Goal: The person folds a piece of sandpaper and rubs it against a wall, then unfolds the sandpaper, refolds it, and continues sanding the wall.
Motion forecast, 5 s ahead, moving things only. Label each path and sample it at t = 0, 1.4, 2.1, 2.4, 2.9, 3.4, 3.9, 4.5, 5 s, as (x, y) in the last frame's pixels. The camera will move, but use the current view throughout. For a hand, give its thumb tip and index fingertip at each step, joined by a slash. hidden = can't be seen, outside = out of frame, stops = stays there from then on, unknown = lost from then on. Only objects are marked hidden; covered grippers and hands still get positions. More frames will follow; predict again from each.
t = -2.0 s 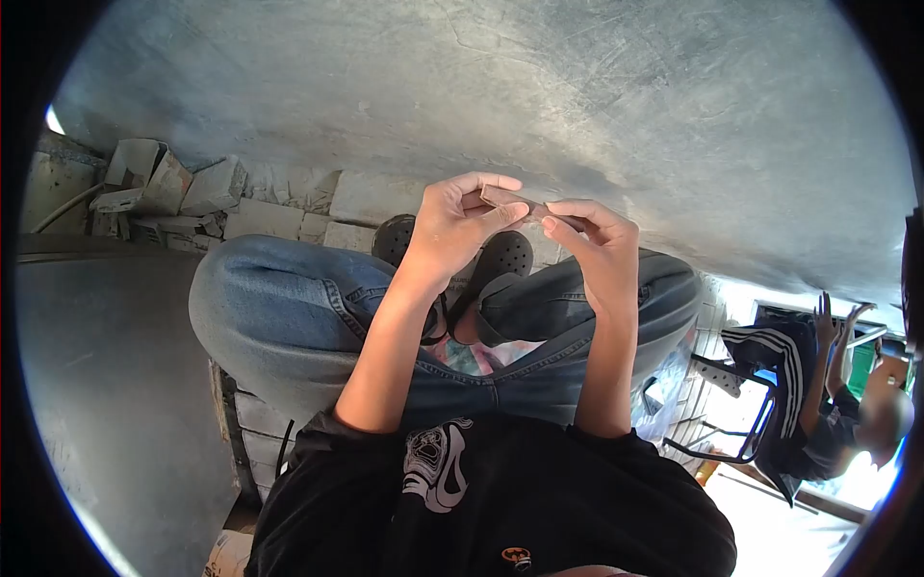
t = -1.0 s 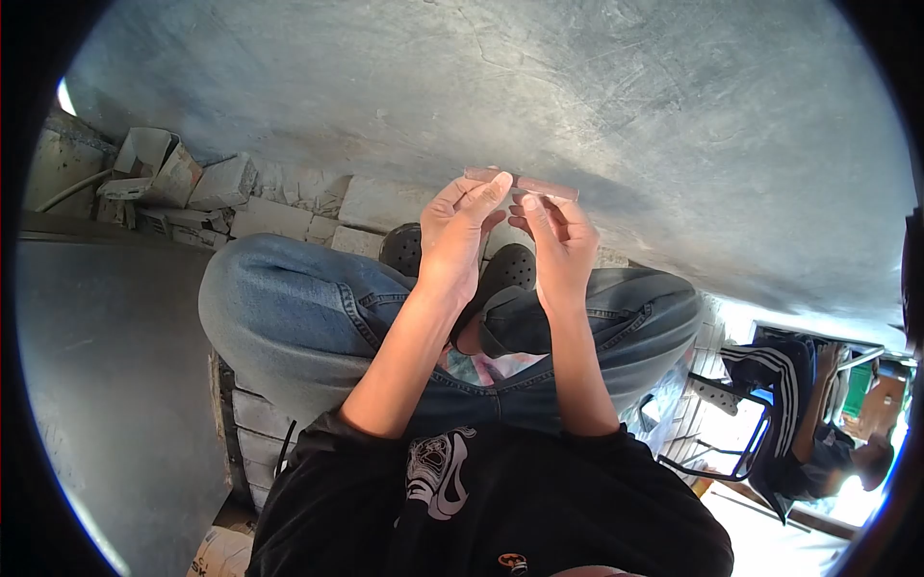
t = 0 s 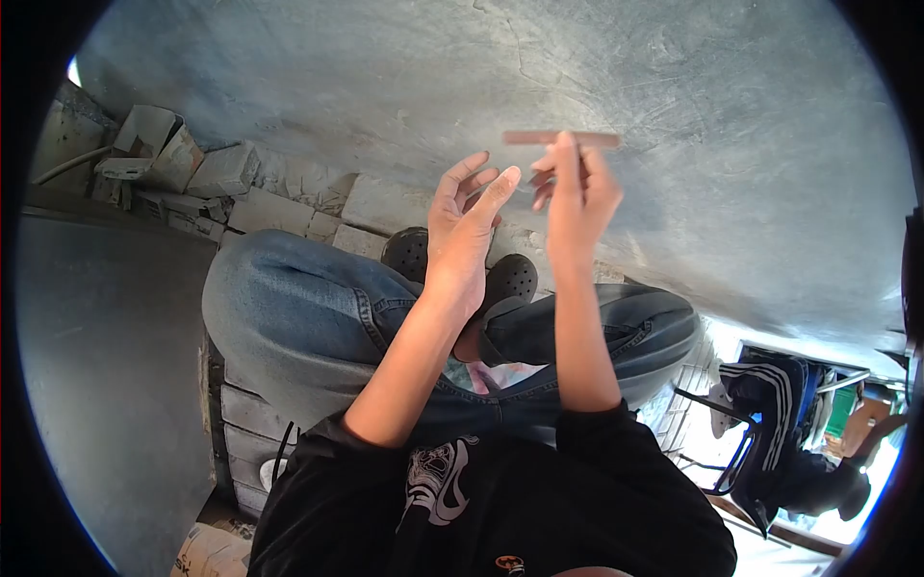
folded brown sandpaper: (562, 138) (636, 88) (531, 134) (640, 97) (512, 161) (559, 182) (571, 161) (509, 127) (514, 124)
left hand: (508, 171)/(487, 162) (522, 187)/(520, 184) (523, 190)/(522, 190) (527, 192)/(526, 191) (479, 185)/(473, 175) (552, 179)/(542, 187) (565, 152)/(548, 156) (501, 117)/(488, 123) (501, 111)/(489, 116)
right hand: (564, 138)/(551, 154) (629, 88)/(613, 110) (530, 136)/(524, 153) (629, 98)/(617, 128) (509, 166)/(514, 177) (568, 181)/(549, 197) (607, 177)/(580, 179) (556, 200)/(538, 206) (551, 203)/(533, 206)

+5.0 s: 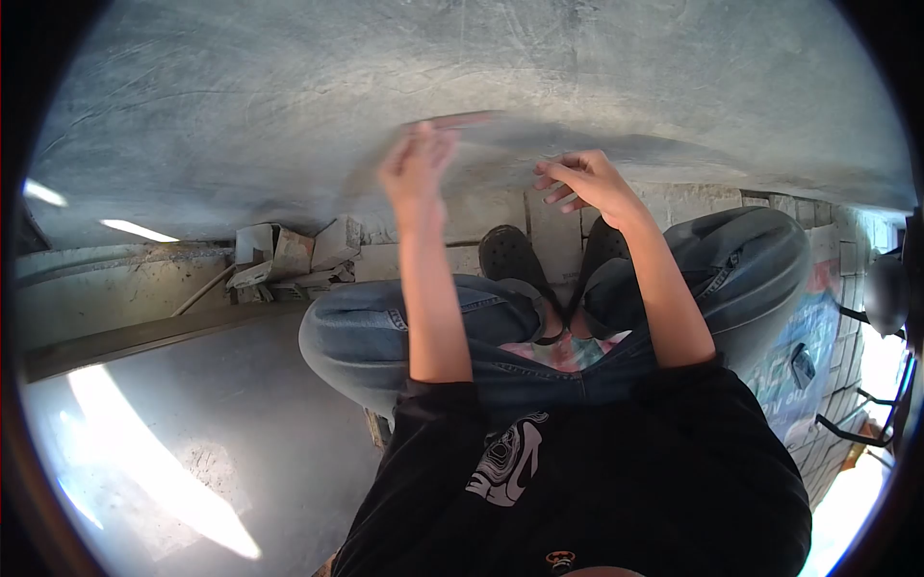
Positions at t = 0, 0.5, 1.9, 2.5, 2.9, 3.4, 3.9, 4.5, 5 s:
folded brown sandpaper: (455, 121) (515, 126) (516, 122) (518, 122) (521, 125) (528, 120) (524, 133) stops
left hand: (427, 124)/(435, 128) (498, 124)/(503, 130) (500, 121)/(506, 128) (504, 123)/(509, 129) (503, 125)/(513, 133) (514, 121)/(521, 124) (512, 129)/(519, 135) (512, 134)/(519, 141) (502, 132)/(514, 140)
right hand: (545, 164)/(539, 174) (553, 127)/(542, 140) (555, 118)/(548, 127) (558, 119)/(550, 130) (559, 122)/(552, 131) (569, 117)/(564, 124) (565, 126)/(560, 135) (561, 130)/(556, 140) (555, 126)/(551, 133)

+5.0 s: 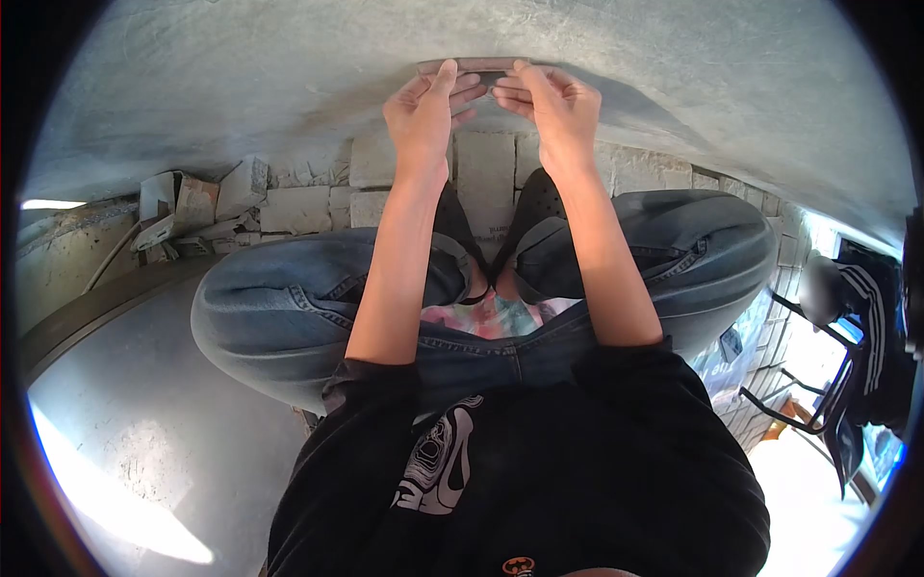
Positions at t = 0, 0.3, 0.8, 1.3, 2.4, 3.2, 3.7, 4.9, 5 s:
folded brown sandpaper: (472, 65) (469, 69) (472, 60) (470, 79) (477, 80) (477, 79) (480, 76) (469, 82) (468, 84)
left hand: (449, 62)/(463, 74) (453, 64)/(460, 73) (458, 57)/(465, 65) (457, 71)/(465, 79) (464, 74)/(470, 81) (464, 76)/(471, 85) (465, 73)/(470, 81) (453, 79)/(461, 88) (452, 78)/(462, 88)
right hand: (522, 64)/(513, 72) (521, 67)/(512, 78) (529, 58)/(519, 67) (520, 77)/(512, 85) (526, 76)/(516, 86) (521, 81)/(512, 90) (526, 77)/(514, 87) (515, 81)/(505, 93) (513, 83)/(502, 96)

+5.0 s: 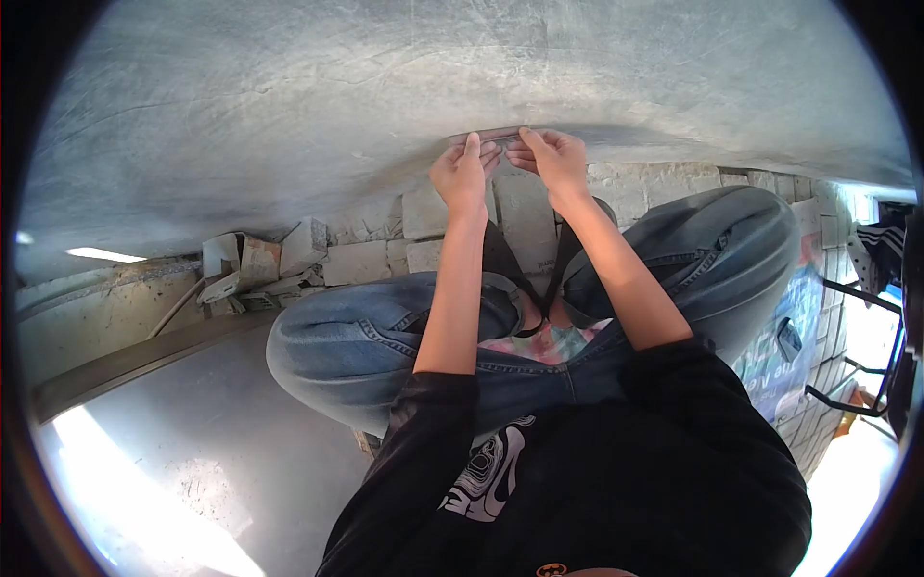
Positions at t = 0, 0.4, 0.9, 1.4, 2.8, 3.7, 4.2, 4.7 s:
folded brown sandpaper: (487, 136) (480, 127) (485, 131) (479, 134) (474, 130) (479, 133) (479, 131) (472, 119)
left hand: (472, 133)/(483, 140) (465, 127)/(476, 135) (472, 130)/(479, 136) (468, 132)/(472, 137) (461, 130)/(465, 135) (463, 131)/(468, 137) (461, 131)/(472, 139) (455, 122)/(461, 128)
right hand: (524, 127)/(518, 141) (522, 121)/(516, 134) (525, 123)/(519, 135) (520, 124)/(515, 136) (516, 119)/(510, 132) (515, 125)/(507, 138) (517, 120)/(510, 131) (513, 113)/(506, 125)

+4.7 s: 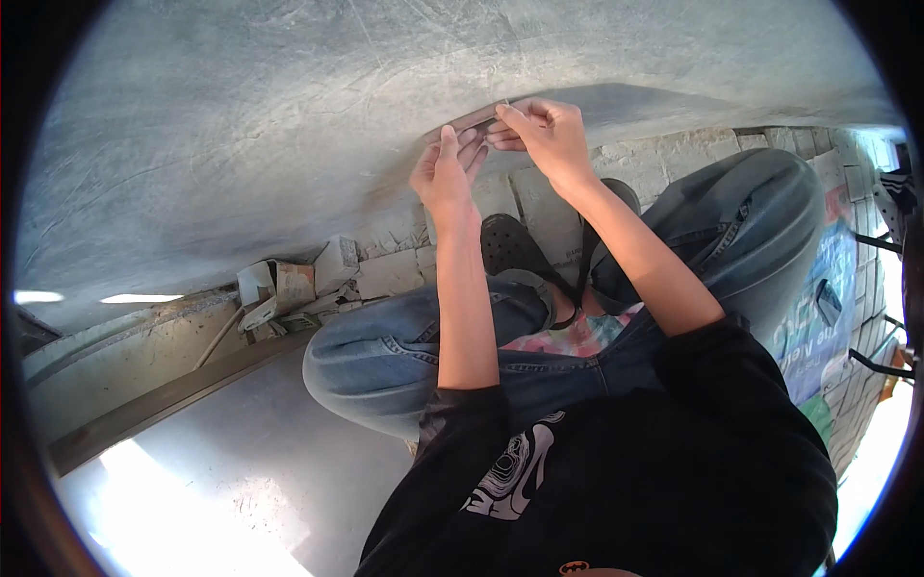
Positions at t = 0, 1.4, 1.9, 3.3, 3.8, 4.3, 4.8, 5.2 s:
folded brown sandpaper: (465, 123) (429, 132) (430, 138) (437, 133) (447, 145) (432, 138) stops
left hand: (449, 128)/(458, 133) (413, 137)/(429, 136) (414, 139)/(429, 141) (421, 138)/(435, 141) (433, 147)/(446, 151) (416, 143)/(431, 146) stops
right hand: (504, 110)/(500, 122) (467, 114)/(467, 123) (468, 118)/(467, 128) (474, 119)/(474, 128) (480, 131)/(481, 142) (471, 126)/(469, 135) stops

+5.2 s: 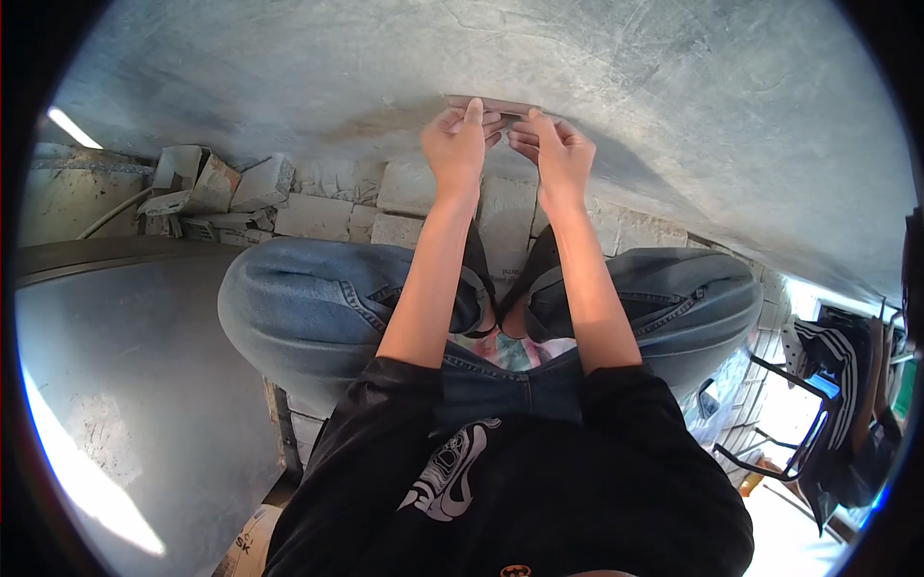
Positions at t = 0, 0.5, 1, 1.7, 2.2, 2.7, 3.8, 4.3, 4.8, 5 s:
left hand: (477, 103)/(484, 110) (475, 100)/(483, 112) (499, 102)/(501, 109) (495, 96)/(495, 103) (485, 108)/(486, 115) stops
right hand: (535, 116)/(525, 125) (533, 114)/(520, 122) (538, 112)/(525, 119) (525, 106)/(513, 110) (515, 118)/(504, 125) (517, 119)/(503, 128) (530, 132)/(514, 141) (511, 140)/(497, 156) (521, 130)/(505, 143) (524, 119)/(506, 133)

